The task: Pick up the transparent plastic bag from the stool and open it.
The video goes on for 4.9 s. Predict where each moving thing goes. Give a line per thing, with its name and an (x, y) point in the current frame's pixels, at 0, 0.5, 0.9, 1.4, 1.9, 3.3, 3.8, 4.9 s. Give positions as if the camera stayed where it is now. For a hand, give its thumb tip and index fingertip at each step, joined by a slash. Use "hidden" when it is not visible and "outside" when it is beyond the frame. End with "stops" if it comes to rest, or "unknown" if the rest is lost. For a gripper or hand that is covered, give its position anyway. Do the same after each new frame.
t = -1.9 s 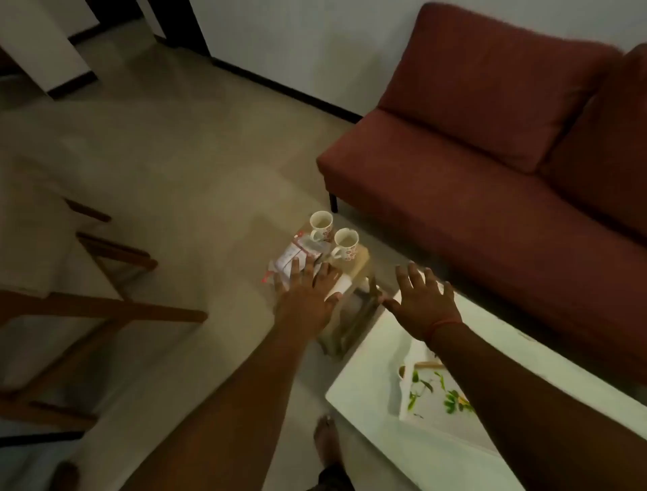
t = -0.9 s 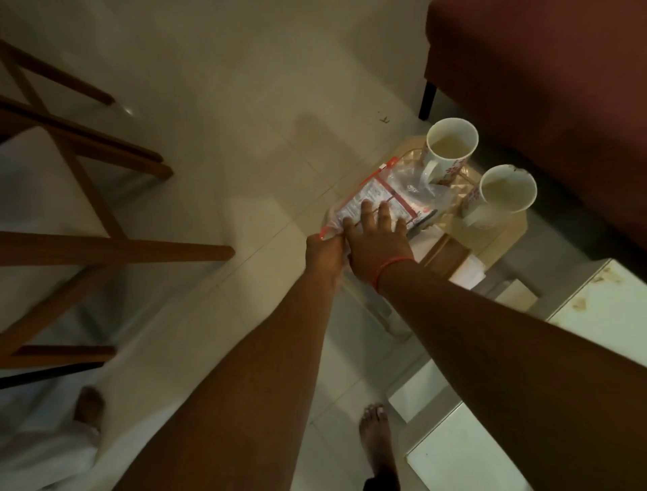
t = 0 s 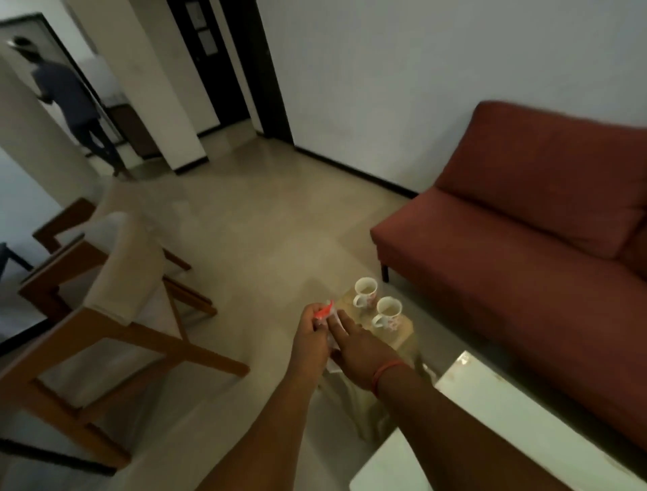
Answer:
clear plastic bag with red zip: (325, 318) outside hidden hidden outside hidden hidden hidden
left hand: (327, 314)/(332, 306) outside outside outside outside outside outside outside
right hand: (327, 346)/(328, 306) outside/(625, 383) outside unknown

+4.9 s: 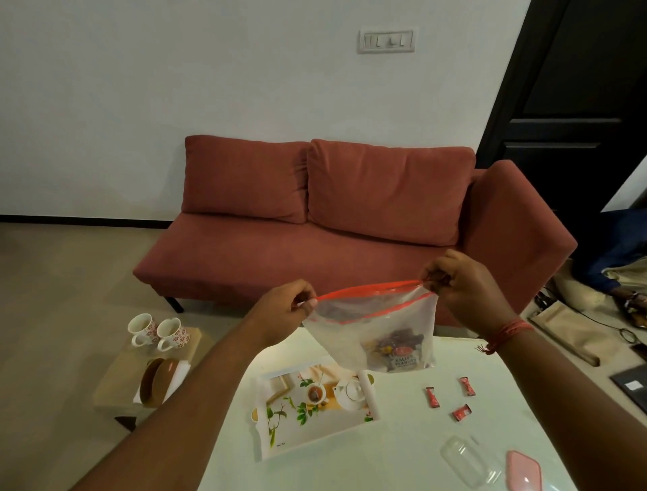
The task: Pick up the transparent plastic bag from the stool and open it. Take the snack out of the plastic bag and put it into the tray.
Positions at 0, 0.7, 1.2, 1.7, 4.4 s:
clear plastic bag with red zip: (376, 326) (372, 350) (334, 375) (367, 399) (362, 380)
black salted peanuts packet: (397, 350) (358, 377) (326, 399) (372, 395) hidden
left hand: (315, 302)/(314, 305) (371, 301)/(370, 311) (353, 288)/(348, 297) (340, 371)/(340, 365) (356, 325)/(349, 333)
right hand: (430, 288)/(424, 281) (408, 300)/(402, 289) (373, 327)/(370, 329) (366, 338)/(361, 337) (332, 381)/(335, 375)

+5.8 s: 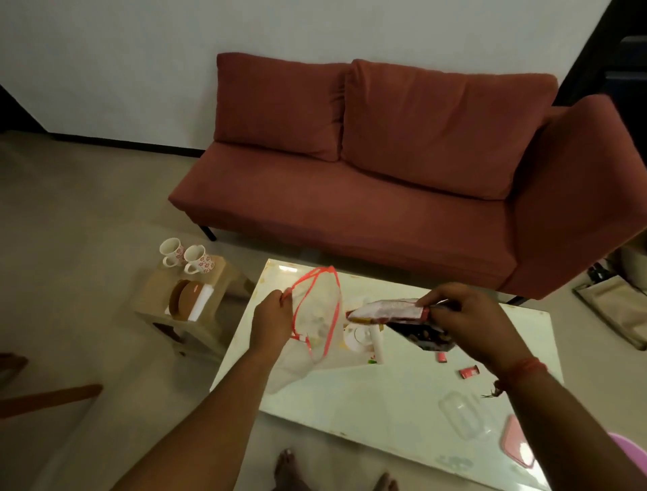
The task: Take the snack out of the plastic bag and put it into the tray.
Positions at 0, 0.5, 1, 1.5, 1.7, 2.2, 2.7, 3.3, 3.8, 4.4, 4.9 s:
clear plastic bag with red zip: (308, 329) (281, 338) (283, 336) (296, 329) (325, 307) (342, 311) (349, 307) (358, 279) (354, 270) (365, 246) (336, 252)
yellow and red snack packet: (384, 311) (339, 337) (341, 329) stops
black salted peanuts packet: (423, 333) (352, 355) stops
left hand: (290, 290)/(291, 305) (258, 325)/(262, 330) (270, 316)/(272, 326) (303, 265)/(293, 287) (259, 226)/(300, 249) (281, 243)/(292, 263) (304, 266)/(299, 235) (293, 216)/(284, 230) (281, 201)/(286, 206) (332, 179)/(339, 177) (293, 190)/(305, 175)
right hand: (426, 313)/(419, 311) (357, 339)/(354, 341) (363, 336)/(361, 343) (333, 318)/(332, 299) (371, 280)/(369, 282) (430, 265)/(426, 280) (413, 280)/(440, 235) (445, 244)/(440, 257) (437, 238)/(429, 239) (457, 160)/(430, 166) (387, 256)/(400, 238)

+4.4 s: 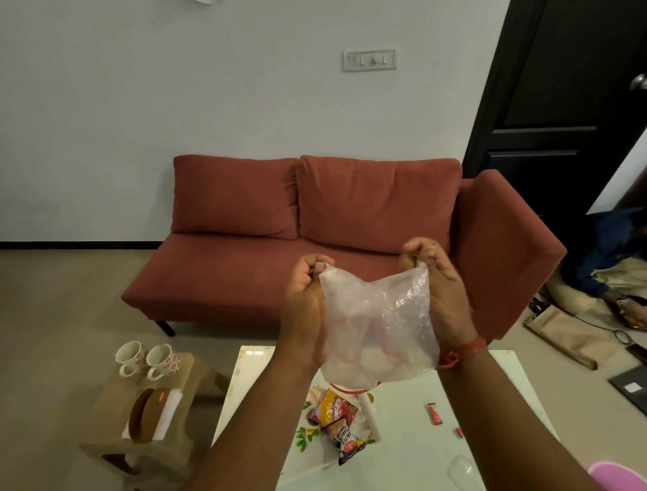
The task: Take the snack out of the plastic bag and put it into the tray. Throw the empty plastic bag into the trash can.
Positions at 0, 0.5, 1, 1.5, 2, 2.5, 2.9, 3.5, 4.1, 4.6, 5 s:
clear plastic bag with red zip: (376, 326) (356, 334) (353, 336) (342, 371) (395, 388) (536, 414) outside outside outside outside hidden
left hand: (328, 270)/(338, 270) (315, 290)/(308, 271) (325, 299)/(306, 289) (299, 345)/(307, 328) (339, 360)/(348, 366) (508, 390)/(515, 371) outside outside (605, 453)/(592, 439) (373, 421)/(362, 409) (318, 439)/(309, 422)
right hand: (424, 245)/(406, 252) (385, 329)/(390, 311) (355, 311)/(352, 310) (360, 345)/(345, 337) (422, 364)/(403, 353) (596, 440)/(583, 418) outside outside (616, 466)/(617, 451) (390, 422)/(404, 408) (351, 443)/(365, 431)

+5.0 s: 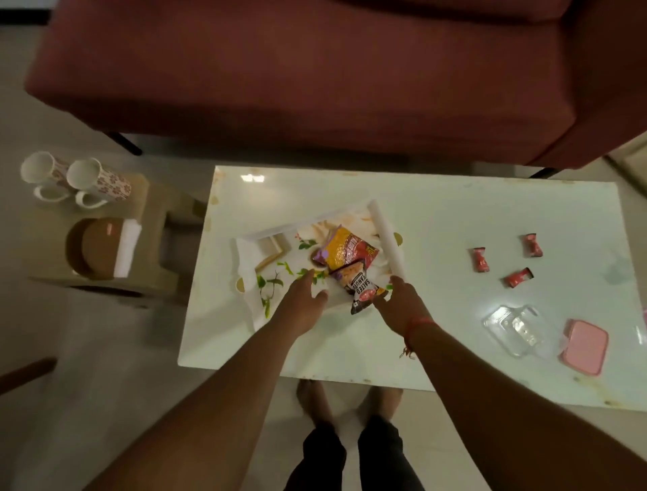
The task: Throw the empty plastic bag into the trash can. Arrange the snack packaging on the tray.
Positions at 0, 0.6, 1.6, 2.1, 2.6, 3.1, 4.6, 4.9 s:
yellow and red snack packet: (345, 250) (345, 250) (337, 251) (318, 234) (371, 222) (378, 225) hidden hidden
black salted peanuts packet: (359, 285) (381, 270) (390, 266) stops
white mug with red flowers: (98, 182) (98, 182) (98, 182) (98, 182) (98, 182) (98, 182) (103, 185) (111, 179)
left hand: (326, 290)/(314, 267) (381, 289)/(367, 260) (341, 259)/(328, 250) (310, 244)/(313, 248) (363, 245)/(359, 234) (355, 250)/(350, 225) (61, 184)/(34, 147) (63, 179)/(44, 145)
right hand: (373, 295)/(391, 279) (392, 266)/(396, 267) (356, 243)/(355, 235) (331, 224)/(339, 199) (382, 215)/(386, 212) (399, 219)/(403, 208) (95, 190)/(58, 169) (100, 187)/(70, 165)

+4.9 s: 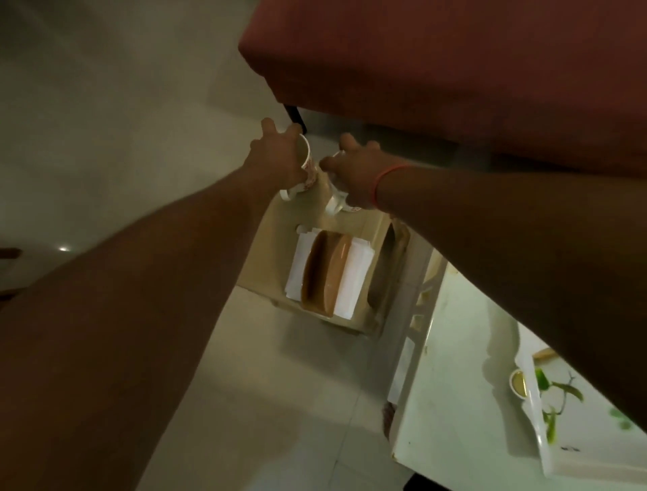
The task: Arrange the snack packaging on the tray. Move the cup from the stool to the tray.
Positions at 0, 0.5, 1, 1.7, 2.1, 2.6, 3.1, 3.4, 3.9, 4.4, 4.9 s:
white mug with red flowers: (297, 162) (565, 149) outside outside outside outside outside outside outside outside outside
white mug with red flowers: (344, 182) outside outside outside outside outside outside outside outside outside outside
left hand: (310, 178)/(296, 130) (549, 184)/(591, 109) outside outside outside outside outside outside outside outside outside
right hand: (356, 199)/(325, 162) outside outside outside outside outside outside outside outside outside outside

